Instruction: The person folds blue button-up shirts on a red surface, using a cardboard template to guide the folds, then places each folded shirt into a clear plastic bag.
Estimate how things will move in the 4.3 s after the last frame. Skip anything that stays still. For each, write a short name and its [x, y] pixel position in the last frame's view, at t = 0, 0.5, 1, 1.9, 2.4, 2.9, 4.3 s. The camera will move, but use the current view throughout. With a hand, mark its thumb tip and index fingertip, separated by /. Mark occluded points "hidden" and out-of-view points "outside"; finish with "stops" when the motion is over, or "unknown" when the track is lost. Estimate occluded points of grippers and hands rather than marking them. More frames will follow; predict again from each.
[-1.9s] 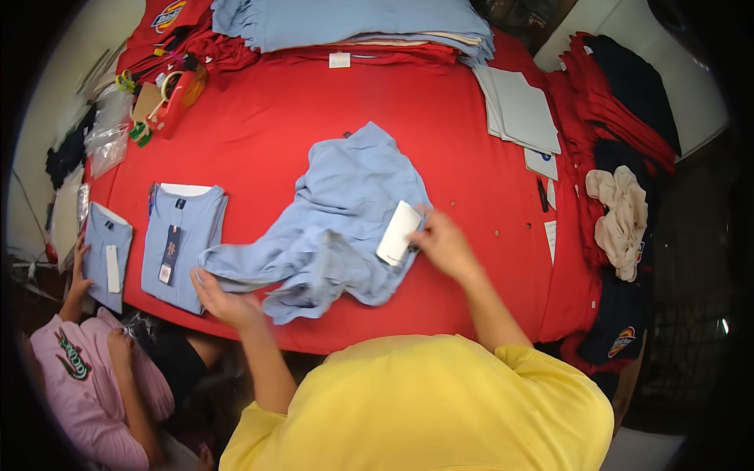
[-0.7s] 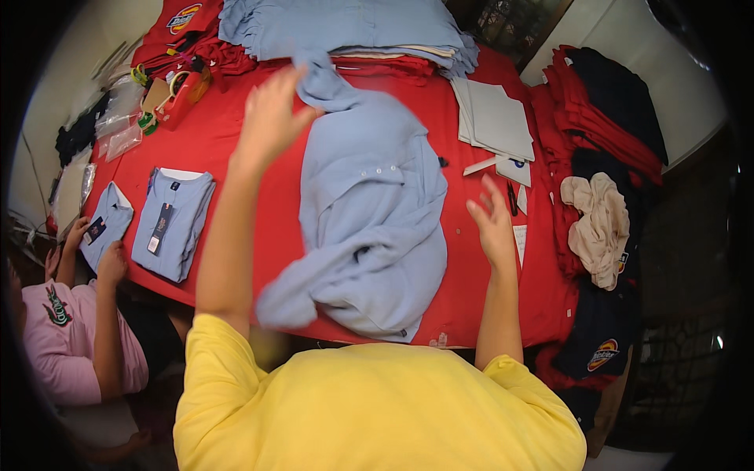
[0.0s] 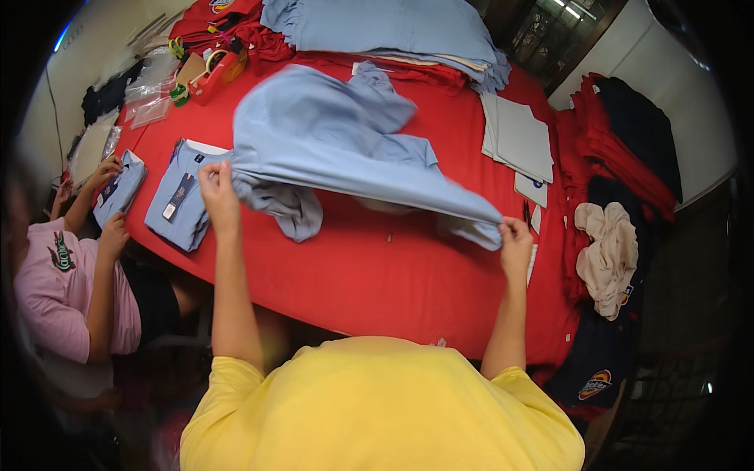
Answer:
light blue long-sleeved shirt: [348, 153] [346, 178] [366, 229] [368, 182] [367, 220] [359, 43] [360, 223]
left hand: [224, 162]/[224, 166] [262, 238]/[239, 227] [187, 145]/[194, 134] [263, 258]/[253, 241] [189, 179]/[194, 170] [97, 50]/[116, 32] [227, 263]/[218, 249]
right hand: [500, 226]/[501, 218] [459, 208]/[479, 206] [573, 154]/[566, 141] [520, 260]/[518, 243] [584, 218]/[581, 216] [663, 142]/[661, 128] [477, 276]/[488, 267]

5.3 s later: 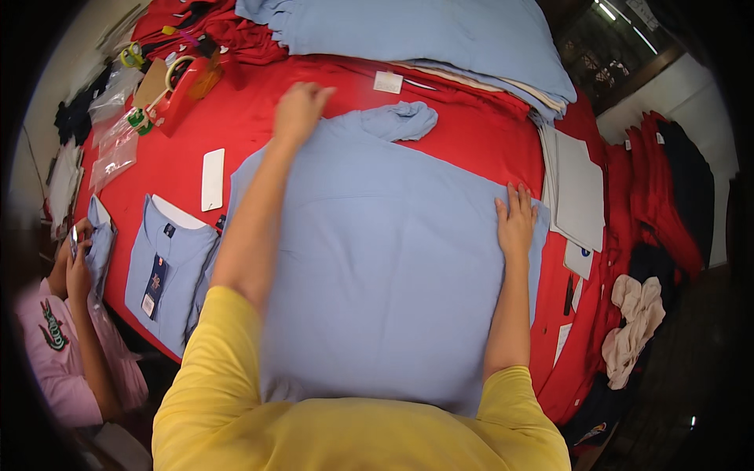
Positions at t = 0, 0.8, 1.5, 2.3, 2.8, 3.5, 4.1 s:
light blue long-sleeved shirt: [383, 259] [383, 259] [383, 259] [383, 259] [383, 259] [383, 259] [396, 277]
left hand: [335, 96]/[319, 97] [250, 157]/[254, 155] [222, 146]/[215, 151] [280, 131]/[281, 120] [223, 178]/[228, 168] [211, 160]/[208, 163] [339, 274]/[337, 274]

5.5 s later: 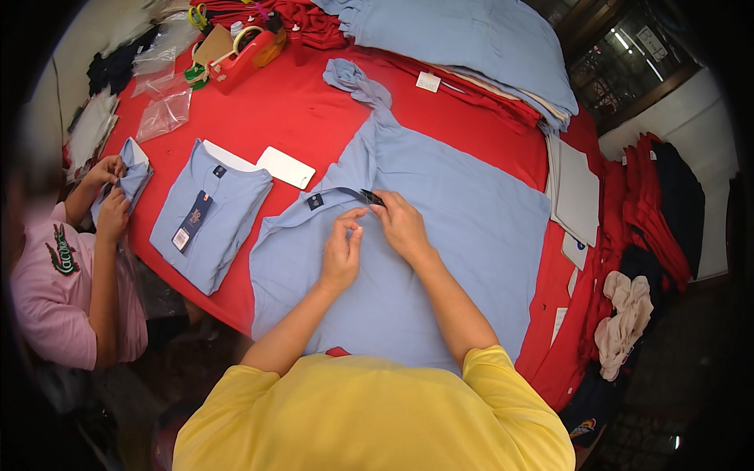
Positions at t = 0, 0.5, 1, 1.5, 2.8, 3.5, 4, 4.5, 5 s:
black thread snips: [372, 198] [374, 196] [390, 189] [390, 183] [388, 177] [384, 187] [374, 186] stops
left hand: [360, 229]/[357, 227] [356, 230]/[354, 227] [285, 313]/[274, 313] [354, 174]/[356, 178] [359, 179]/[363, 180] [344, 167]/[347, 165] [348, 171]/[350, 169] stops
right hand: [377, 206]/[377, 194] [377, 203]/[378, 193] [379, 193]/[383, 182] [376, 186]/[378, 177] [371, 175]/[377, 180] [375, 193]/[383, 179] stops

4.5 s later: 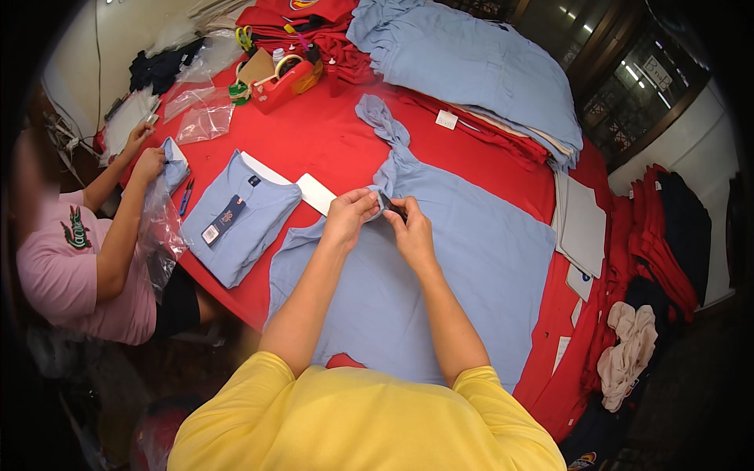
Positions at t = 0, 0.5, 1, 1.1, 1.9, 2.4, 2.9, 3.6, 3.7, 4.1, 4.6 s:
black thread snips: [392, 206] [392, 204] [392, 202] [392, 203] [394, 206] [394, 205] [532, 293] [564, 313] [560, 299] stops
left hand: [372, 193]/[375, 193] [372, 191]/[375, 191] [374, 194]/[378, 194] [374, 194]/[378, 193] [374, 196]/[377, 195] [373, 195]/[377, 193] [357, 172]/[358, 170] [368, 166]/[367, 159] [361, 160]/[359, 151] [365, 125]/[370, 119] [381, 106]/[379, 95]
right hand: [389, 211]/[394, 205] [388, 211]/[397, 203] [388, 207]/[396, 201] [388, 207]/[396, 201] [389, 208]/[395, 203] [390, 210]/[398, 201] [528, 298]/[541, 288] [554, 314]/[563, 306] [557, 304]/[566, 298] [527, 245]/[530, 233] [524, 244]/[531, 232]

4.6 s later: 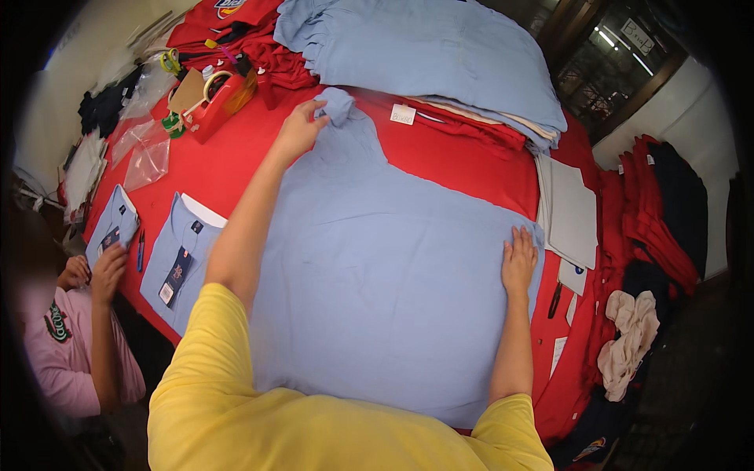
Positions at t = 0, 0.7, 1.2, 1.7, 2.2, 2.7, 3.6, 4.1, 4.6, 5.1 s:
stack of folded blue shirts: [183, 261] [183, 261] [185, 258] [187, 209] stops
cardboard folding sheet: [571, 212] [571, 212] [571, 212] [571, 212] [571, 212] [571, 212] [571, 212] [577, 211] [295, 279] [295, 269]
left hand: [323, 113]/[320, 100] [233, 281]/[223, 253] [210, 290]/[215, 269] [205, 236]/[207, 210] [238, 314]/[221, 290] [248, 357]/[238, 333] [268, 194]/[261, 181] [265, 193]/[254, 183] [233, 304]/[227, 286] [233, 301]/[224, 285]
right hand: [508, 244]/[515, 229] [502, 306]/[513, 290] [499, 316]/[509, 301] [499, 313]/[508, 298] [508, 350]/[523, 335] [509, 411]/[517, 409] [545, 250]/[560, 240] [570, 215]/[570, 211] [385, 251]/[368, 227] [366, 234]/[347, 214]

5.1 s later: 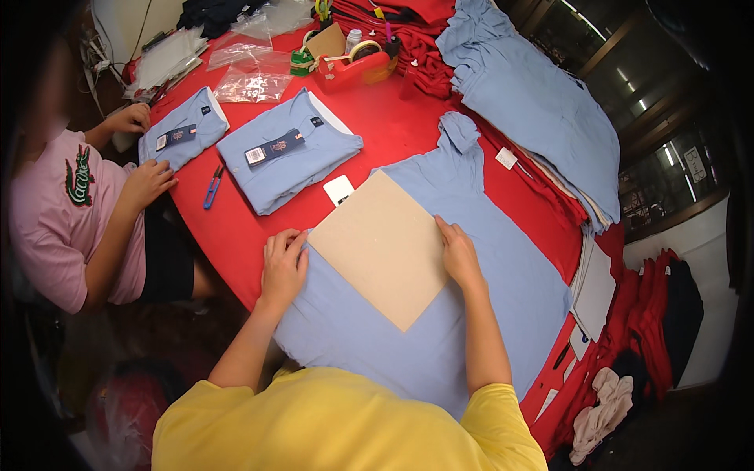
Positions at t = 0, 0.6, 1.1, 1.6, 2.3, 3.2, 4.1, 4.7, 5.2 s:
light blue long-sleeved shirt: [436, 283] [436, 283] [440, 280] [427, 314] [423, 316] [418, 325] [424, 320] stops
left hand: [304, 253]/[304, 234] [394, 237]/[395, 215] [394, 244]/[383, 208] [389, 243]/[376, 208] [368, 242]/[394, 233] [359, 258]/[372, 246] [375, 266]/[387, 241] stops
right hand: [450, 242]/[440, 219] [452, 237]/[438, 216] [472, 182]/[478, 171] [430, 197]/[429, 179] [549, 326]/[555, 315] [534, 373]/[541, 365] [469, 360]/[478, 352] [469, 322]/[483, 312] [457, 307]/[469, 302]

